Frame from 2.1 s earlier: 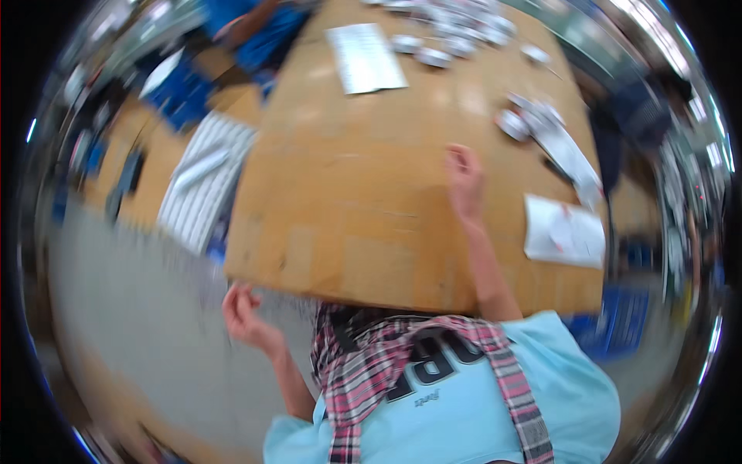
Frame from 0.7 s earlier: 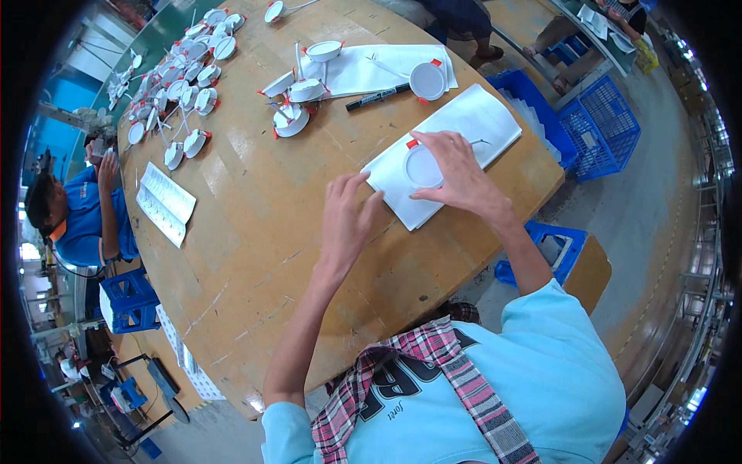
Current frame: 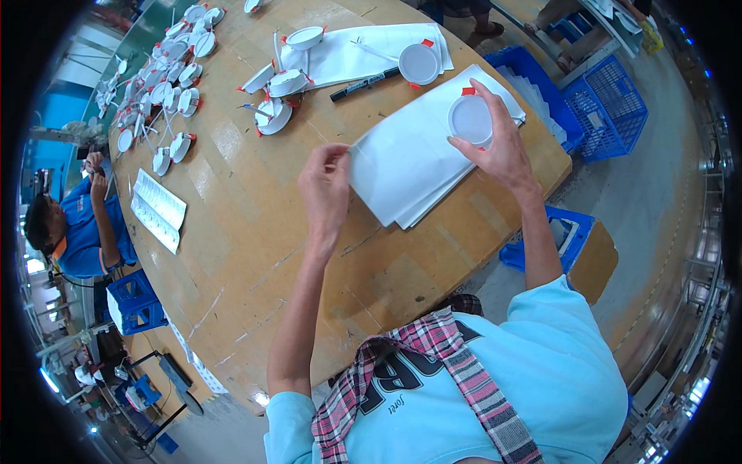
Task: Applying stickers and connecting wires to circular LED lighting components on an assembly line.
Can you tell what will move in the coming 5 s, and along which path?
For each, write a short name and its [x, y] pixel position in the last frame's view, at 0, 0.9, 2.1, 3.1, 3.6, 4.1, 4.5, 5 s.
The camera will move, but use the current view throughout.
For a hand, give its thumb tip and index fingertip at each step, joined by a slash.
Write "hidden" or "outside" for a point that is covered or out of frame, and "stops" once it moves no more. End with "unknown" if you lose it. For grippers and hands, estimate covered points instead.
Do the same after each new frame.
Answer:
white round LED downlight with red clips: [472, 119] [456, 132] stops
sheet of silver label stickers: [423, 151] [283, 241] [284, 311] [276, 248] [265, 307] [250, 278] [318, 298] [332, 302]
left hand: [346, 159]/[344, 151] [204, 328]/[216, 290] [246, 304]/[251, 299] [275, 315]/[274, 286] [231, 332]/[228, 316] [219, 321]/[216, 303] [285, 353]/[292, 333] [289, 361]/[293, 341]
right hand: [453, 140]/[474, 82] [313, 251]/[299, 237] [280, 248]/[258, 198] [314, 288]/[309, 279] [318, 293]/[271, 279] [291, 249]/[273, 249] [374, 289]/[356, 287] [407, 282]/[377, 283]

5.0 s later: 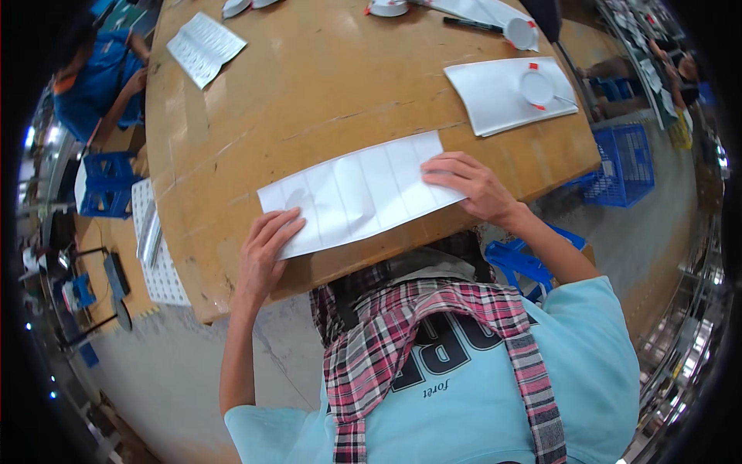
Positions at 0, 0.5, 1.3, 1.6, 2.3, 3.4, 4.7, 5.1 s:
sheet of silver label stickers: [359, 194] [354, 180] [357, 173] [357, 172] [353, 173] [345, 172] [355, 177] [355, 175]
left hand: [279, 251]/[299, 221] [280, 235]/[288, 224] [273, 198]/[270, 203] [274, 198]/[267, 201] [275, 198]/[268, 201] [408, 216]/[392, 167] [401, 218]/[384, 172] [401, 217]/[384, 173]
right hand: [455, 191]/[430, 177] [452, 180]/[440, 172] [433, 154]/[448, 128] [432, 151]/[446, 127] [434, 147]/[446, 127] [434, 142]/[441, 118] stops

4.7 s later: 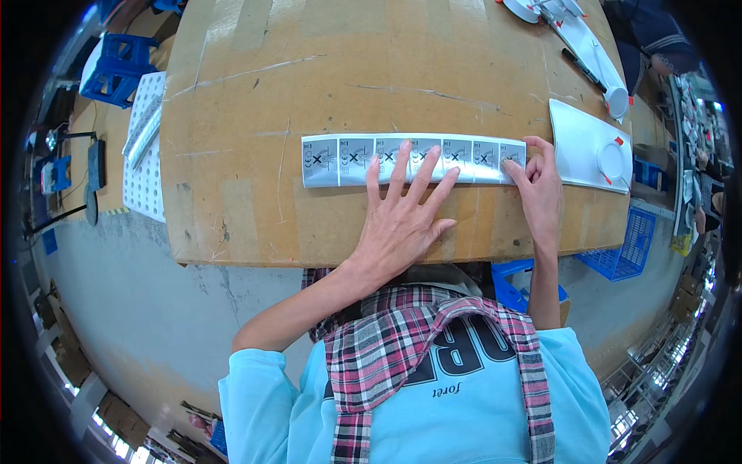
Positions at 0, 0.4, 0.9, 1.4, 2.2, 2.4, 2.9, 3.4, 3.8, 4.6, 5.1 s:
sheet of silver label stickers: [415, 160] [416, 158] [420, 153] [412, 153] [412, 154] [416, 152] [414, 153] [411, 153] [416, 153] [403, 140] [388, 157]
left hand: [449, 226]/[454, 173] [449, 224]/[452, 173] [450, 230]/[451, 169] [399, 243]/[385, 166] [339, 222]/[341, 181] [337, 219]/[343, 180] [327, 215]/[339, 182] unknown
right hand: [509, 164]/[526, 144] [509, 164]/[526, 144] [453, 175]/[454, 142] [448, 183]/[451, 143] [437, 190]/[433, 147] [383, 221]/[362, 176] [434, 227]/[418, 179] [505, 218]/[498, 184] [512, 205]/[516, 180] [427, 180]/[422, 163] [425, 179]/[427, 162]

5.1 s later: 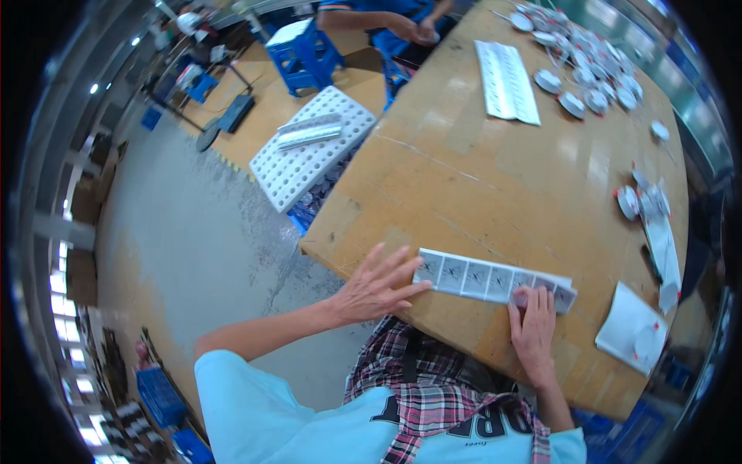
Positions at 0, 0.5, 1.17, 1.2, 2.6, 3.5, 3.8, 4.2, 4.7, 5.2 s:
sheet of silver label stickers: [495, 281] [487, 276] [487, 285] [488, 285] [510, 291] [493, 296] [493, 296] [493, 296] [517, 296] [530, 309]
white round LED downlight with cable: [648, 204] [648, 204] [648, 204] [648, 204] [533, 248] [537, 242] [536, 250] [539, 252] [532, 257] [532, 257]
left hand: [407, 306]/[426, 283] [447, 307]/[473, 287] [459, 320]/[488, 299] [460, 321]/[488, 300] [520, 347]/[541, 338] [535, 245]/[540, 220] [528, 276]/[544, 245] [529, 271]/[544, 240] [511, 360]/[551, 304] [538, 309]/[543, 302]
right hand: [513, 306]/[520, 295] [503, 306]/[514, 282] [529, 348]/[541, 319] [530, 352]/[542, 322] [568, 213]/[556, 221] [567, 206]/[554, 210] [579, 202]/[566, 199] [585, 193]/[574, 189] [649, 199]/[637, 182] [625, 315]/[623, 289]

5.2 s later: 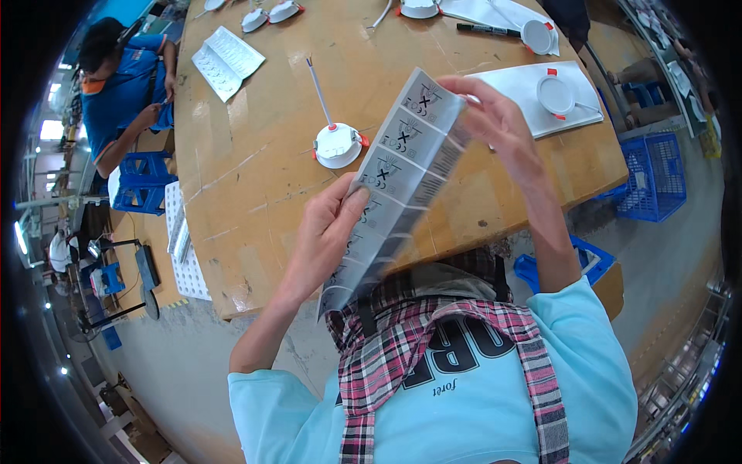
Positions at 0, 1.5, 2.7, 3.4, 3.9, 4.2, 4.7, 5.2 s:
sheet of silver label stickers: [391, 191] [410, 204] [404, 204] [406, 202] [393, 182] [342, 192] [339, 229] [353, 243]
single silver label sticker: [438, 107] [385, 129] [382, 127] [381, 127] [361, 100] [350, 105] [385, 173] [402, 195]
left hand: [367, 195]/[377, 180] [341, 127]/[351, 132] [344, 128]/[355, 132] [347, 128]/[354, 133] [325, 101]/[335, 105] [321, 90]/[329, 97] [363, 146]/[368, 153] [383, 173]/[389, 179]
right hand: [464, 103]/[443, 83] [373, 123]/[369, 116] [363, 129]/[370, 126] [371, 123]/[376, 125] [357, 95]/[349, 68] [345, 117]/[339, 76] [375, 150]/[373, 120] [395, 184]/[388, 161]

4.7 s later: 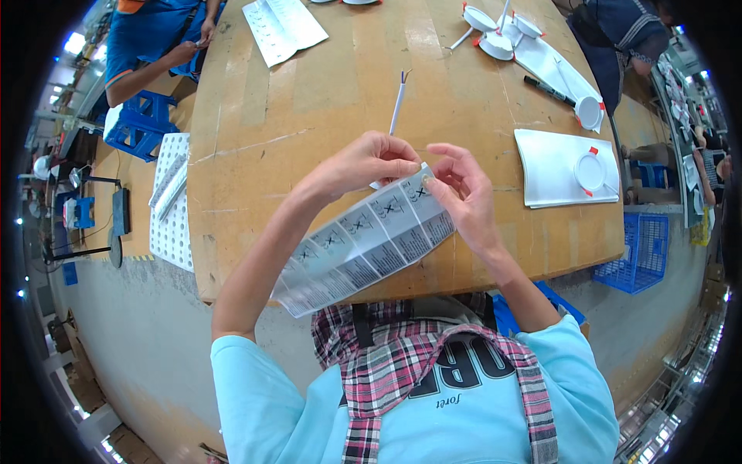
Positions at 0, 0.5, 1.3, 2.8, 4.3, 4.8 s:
sheet of silver label stickers: [365, 244] [379, 262] [379, 259] [380, 244] stops
single silver label sticker: [431, 203] [443, 230] [449, 240] [421, 144] [391, 106] [389, 106]
left hand: [418, 170]/[417, 176] [431, 202]/[430, 208] [443, 203]/[437, 210] [418, 141]/[415, 141] [378, 101]/[379, 104] [377, 99]/[377, 107]
right hand: [431, 178]/[435, 147] [440, 218]/[440, 194] [454, 218]/[461, 206] [447, 145]/[445, 135] [407, 100]/[400, 95] [407, 101]/[399, 94]

